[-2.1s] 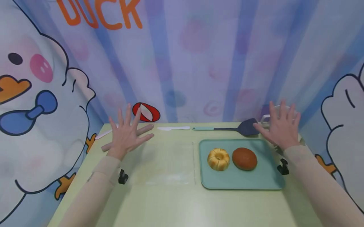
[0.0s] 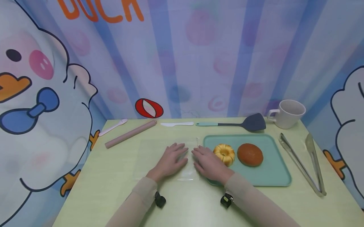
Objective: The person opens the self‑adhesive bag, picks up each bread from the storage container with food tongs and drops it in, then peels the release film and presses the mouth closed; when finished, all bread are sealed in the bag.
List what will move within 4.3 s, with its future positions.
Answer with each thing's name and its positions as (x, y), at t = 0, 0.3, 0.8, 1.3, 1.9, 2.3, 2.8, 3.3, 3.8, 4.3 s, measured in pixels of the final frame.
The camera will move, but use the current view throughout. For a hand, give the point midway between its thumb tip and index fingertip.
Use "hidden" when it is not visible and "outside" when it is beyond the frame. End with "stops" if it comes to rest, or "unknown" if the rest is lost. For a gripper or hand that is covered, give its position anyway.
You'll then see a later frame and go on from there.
left hand: (187, 150) (188, 153) (188, 154) (186, 153) (181, 149) (181, 151) (179, 148) (177, 145) stops
right hand: (192, 154) (192, 155) (191, 157) (191, 159) (191, 158) (191, 158) (189, 159) (190, 159) (203, 148) (240, 139)

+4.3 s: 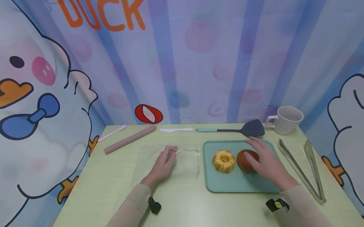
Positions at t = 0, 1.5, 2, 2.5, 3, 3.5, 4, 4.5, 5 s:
metal food tongs: (306, 172) (304, 165) (307, 162) (295, 159) (279, 165) (274, 167) (270, 170) stops
right hand: (239, 145) (292, 166) (299, 157) (285, 154) (271, 159) (266, 162) (263, 166) stops

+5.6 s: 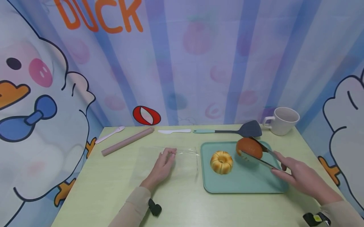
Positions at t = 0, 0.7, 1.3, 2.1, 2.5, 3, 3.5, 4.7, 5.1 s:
round brown bun: (249, 149) (228, 145) (206, 153) (196, 160) (191, 160) (187, 161) (185, 160) (184, 162) (186, 165)
metal food tongs: (270, 161) (247, 154) (225, 156) (213, 160) (208, 160) (203, 161) (199, 160) (194, 163) (193, 164)
left hand: (175, 151) (174, 150) (176, 150) (178, 150) (179, 150) (182, 152) (184, 152) stops
right hand: (264, 158) (244, 152) (225, 155) (213, 157) (208, 157) (202, 158) (198, 157) (192, 161) (192, 163)

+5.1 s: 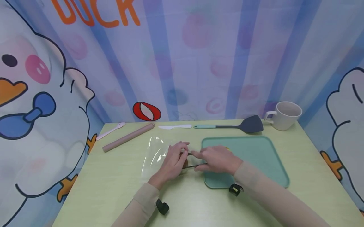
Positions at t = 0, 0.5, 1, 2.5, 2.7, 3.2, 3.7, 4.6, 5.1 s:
round brown bun: (185, 162) (184, 165) (171, 165) stops
yellow ridged ring bread: (227, 150) (227, 150) (227, 150) (227, 150) (227, 150) (227, 150) (220, 157) (209, 151) (190, 153)
metal food tongs: (193, 160) (192, 162) (201, 160) (246, 156) (250, 159) (248, 162) (247, 161) (238, 156) (222, 154)
left hand: (187, 148) (186, 149) (183, 148) (174, 145) stops
right hand: (192, 159) (191, 160) (198, 158) (242, 155) (246, 156) (244, 159) (243, 159) (235, 154) (220, 153)

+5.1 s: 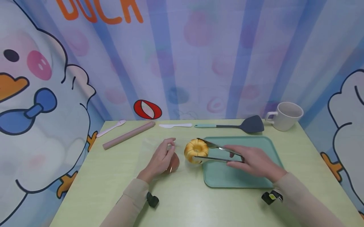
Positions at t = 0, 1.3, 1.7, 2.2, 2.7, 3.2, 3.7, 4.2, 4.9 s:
yellow ridged ring bread: (196, 151) (195, 156) (199, 158) (197, 156) (185, 160) (185, 160) (185, 160) (186, 161) (189, 158)
metal food tongs: (223, 154) (220, 155) (224, 156) (222, 154) (221, 154) (215, 154) (210, 154) (210, 156) (213, 156)
right hand: (221, 152) (219, 152) (222, 153) (220, 151) (220, 151) (213, 152) (208, 151) (208, 154) (212, 154)

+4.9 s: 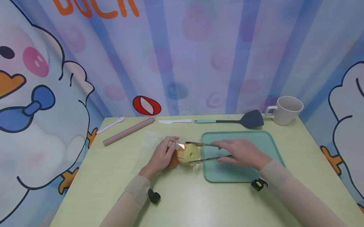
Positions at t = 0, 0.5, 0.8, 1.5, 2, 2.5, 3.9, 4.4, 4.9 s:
yellow ridged ring bread: (188, 154) (192, 155) (192, 155) (199, 158) (192, 154) (195, 158) (191, 156) stops
metal food tongs: (212, 152) (219, 152) (214, 151) (224, 153) (216, 154) (219, 156) (238, 148) (273, 143) (294, 147)
right hand: (211, 149) (217, 149) (213, 149) (222, 151) (215, 151) (216, 153) (235, 146) (266, 142) (287, 143)

